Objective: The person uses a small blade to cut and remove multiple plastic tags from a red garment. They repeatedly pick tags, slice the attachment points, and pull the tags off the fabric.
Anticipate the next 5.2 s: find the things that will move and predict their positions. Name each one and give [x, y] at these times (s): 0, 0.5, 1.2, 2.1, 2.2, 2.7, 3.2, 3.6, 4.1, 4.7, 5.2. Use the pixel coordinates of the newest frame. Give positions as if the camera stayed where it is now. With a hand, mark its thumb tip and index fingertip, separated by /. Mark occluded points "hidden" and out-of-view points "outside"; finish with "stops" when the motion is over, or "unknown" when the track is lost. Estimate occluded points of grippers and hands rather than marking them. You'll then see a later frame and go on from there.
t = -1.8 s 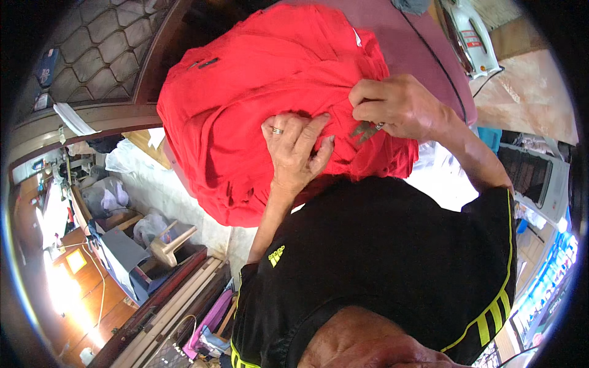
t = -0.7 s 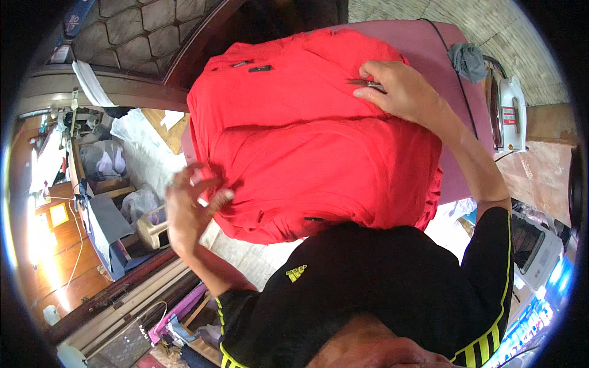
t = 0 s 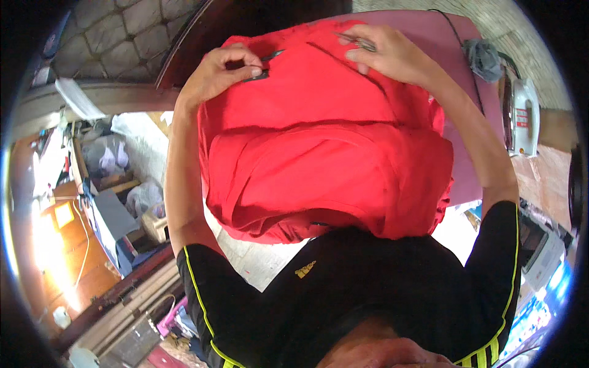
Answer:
small metal thread snips: [359, 41] [391, 3] outside [373, 6] [368, 5] [356, 1] [363, 3] [362, 4] [364, 5] [378, 4] outside
red T-shirt with dark label: [308, 87] [323, 78] [321, 74] [336, 73] [334, 72] [334, 69] [332, 74] [331, 75] [333, 73] [313, 76] [317, 68]
left hand: [258, 73]/[258, 69] [262, 58]/[259, 59] [301, 38]/[298, 20] outside outside outside outside outside outside [233, 102]/[211, 109] [241, 93]/[223, 69]
right hand: [347, 54]/[350, 53] [375, 8]/[376, 10] outside [376, 9]/[379, 14] [371, 5]/[374, 12] outside/[362, 6] outside/[364, 9] outside/[363, 9] outside/[362, 6] [370, 19]/[364, 13] [372, 12]/[361, 1]

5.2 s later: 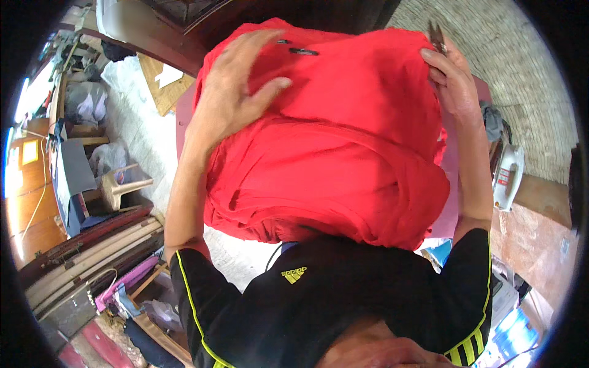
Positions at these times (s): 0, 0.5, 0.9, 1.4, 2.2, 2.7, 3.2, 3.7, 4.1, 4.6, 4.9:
small metal thread snips: [437, 40] [355, 200] [372, 197] [361, 169] [342, 199] [327, 203] [318, 169] [315, 186] [307, 187] [318, 174] [315, 181]
red T-shirt with colored logo label: [324, 177] [313, 177] [307, 169] [304, 184] [305, 181] [303, 184] [296, 177] [294, 175] stops
red T-shirt with dark label: [350, 78] [362, 87] [362, 87] [362, 87] hidden hidden hidden hidden hidden hidden hidden
left hand: [284, 70]/[280, 38] [289, 197]/[293, 182] [328, 202]/[308, 171] [284, 208]/[280, 201] [305, 202]/[305, 203] [310, 207]/[308, 208] [319, 194]/[302, 184] [292, 191]/[290, 189] [294, 193]/[293, 191] [304, 189]/[301, 188] [300, 190]/[299, 190]
right hand: [424, 53]/[416, 39] [364, 198]/[350, 192] [346, 205]/[349, 189] [345, 173]/[347, 170] [346, 205]/[344, 191] [334, 208]/[337, 197] [325, 176]/[321, 167] [321, 193]/[321, 178] [316, 189]/[316, 180] [324, 183]/[321, 167] [325, 186]/[318, 174]

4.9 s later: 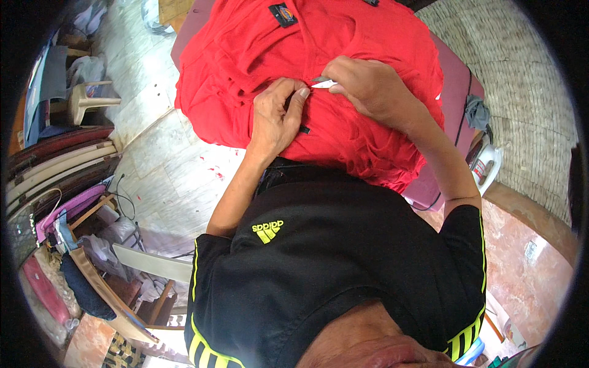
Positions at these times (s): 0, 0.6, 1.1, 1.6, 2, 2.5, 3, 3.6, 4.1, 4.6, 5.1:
small metal thread snips: [325, 83] [332, 89] [322, 94] [355, 68] [346, 73] [345, 79] [329, 80] [317, 78] [317, 77] [335, 74] [338, 65]
left hand: [305, 90]/[303, 91] [305, 92]/[301, 94] [307, 96]/[307, 98] [239, 161]/[237, 153] [327, 98]/[329, 74] [310, 87]/[308, 84] [298, 84]/[298, 82] [296, 82]/[298, 78] [288, 90]/[300, 79] [259, 134]/[263, 128] [316, 98]/[315, 92]
right hand: [333, 91]/[330, 77] [339, 92]/[338, 81] [330, 98]/[334, 88] [340, 80]/[334, 60] [340, 80]/[336, 69] [339, 86]/[331, 67] [336, 85]/[334, 75] [326, 80]/[326, 72] [327, 83]/[326, 72] [336, 84]/[325, 60] [332, 74]/[329, 48]

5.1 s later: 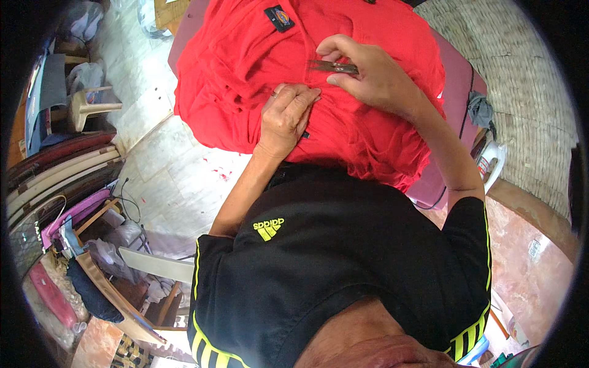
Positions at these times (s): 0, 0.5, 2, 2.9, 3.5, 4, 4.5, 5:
small metal thread snips: [335, 67] [328, 96] [410, 46] [388, 91] [365, 88] [364, 90] [372, 89] [365, 90]
red T-shirt with colored logo label: [302, 77] [302, 77] [357, 61] [334, 80] [332, 79] [331, 81] stops
left hand: [314, 101]/[313, 95] [302, 102]/[302, 101] [348, 59]/[362, 41] [340, 79]/[344, 76] [335, 77]/[337, 75] [333, 81]/[334, 79] [327, 83]/[331, 77] [339, 94]/[340, 81]
right hand: [329, 77]/[325, 50] [337, 103]/[337, 91] [391, 61]/[374, 41] [388, 103]/[389, 80] [376, 98]/[374, 86] [371, 96]/[376, 88] [378, 99]/[379, 85] [381, 101]/[382, 95]

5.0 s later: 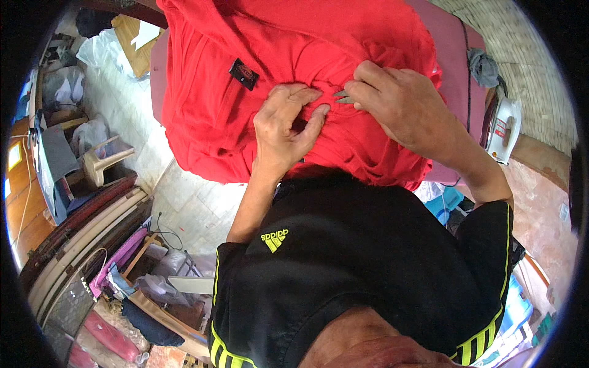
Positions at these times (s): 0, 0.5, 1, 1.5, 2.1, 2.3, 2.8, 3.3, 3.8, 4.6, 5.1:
small metal thread snips: [345, 97] [339, 100] [354, 90] [366, 92] [352, 95] [350, 97] [340, 96] [349, 90] [361, 88] [363, 48] [334, 71]
red T-shirt with colored logo label: [304, 101] [302, 102] [301, 101] [305, 98] [306, 97] [305, 95] [303, 94] [302, 92] [305, 92] stops
left hand: [321, 106]/[316, 95] [320, 105]/[316, 94] [286, 119]/[286, 117] [329, 119]/[321, 100] [324, 107]/[319, 97] [323, 106]/[316, 101] [321, 110]/[316, 115] [320, 107]/[315, 110] [316, 99]/[316, 95] [321, 82]/[310, 52] [323, 85]/[307, 50]
right hand: [365, 104]/[364, 97] [359, 105]/[351, 91] [363, 100]/[354, 84] [357, 102]/[352, 84] [362, 105]/[354, 84] [364, 106]/[355, 89] [355, 101]/[351, 93] [357, 97]/[356, 89] [355, 94]/[346, 76] [344, 60]/[345, 57] [344, 69]/[344, 64]

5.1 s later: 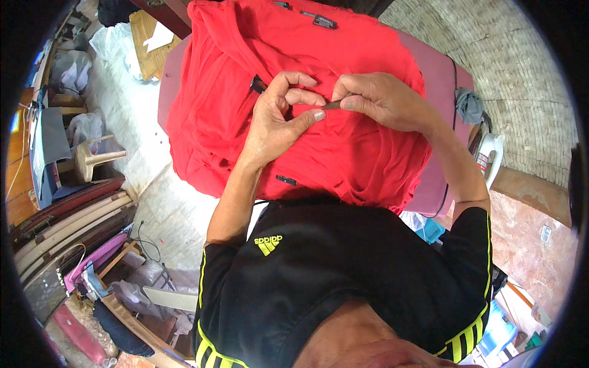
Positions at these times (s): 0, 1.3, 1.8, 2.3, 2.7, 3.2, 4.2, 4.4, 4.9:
small metal thread snips: [333, 105] [356, 91] [344, 95] [333, 91] [347, 121] [383, 109] [389, 96] [386, 95] [382, 91]
red T-shirt with colored logo label: [308, 120] [313, 115] [307, 115] [308, 118] [305, 117] [317, 110] [333, 110] stops
left hand: [322, 117]/[312, 83] [318, 105]/[319, 78] [318, 110]/[312, 71] [316, 108]/[309, 68] [307, 97]/[313, 83] [304, 81]/[312, 73] [364, 90]/[374, 77] [364, 83]/[365, 77] [361, 96]/[370, 81]
right hand: [343, 104]/[343, 100] [334, 92]/[339, 93] [347, 101]/[350, 93] [344, 94]/[345, 89] [336, 144]/[346, 114] [365, 114]/[368, 106] [371, 101]/[373, 93] [370, 100]/[373, 94] [373, 96]/[374, 92]

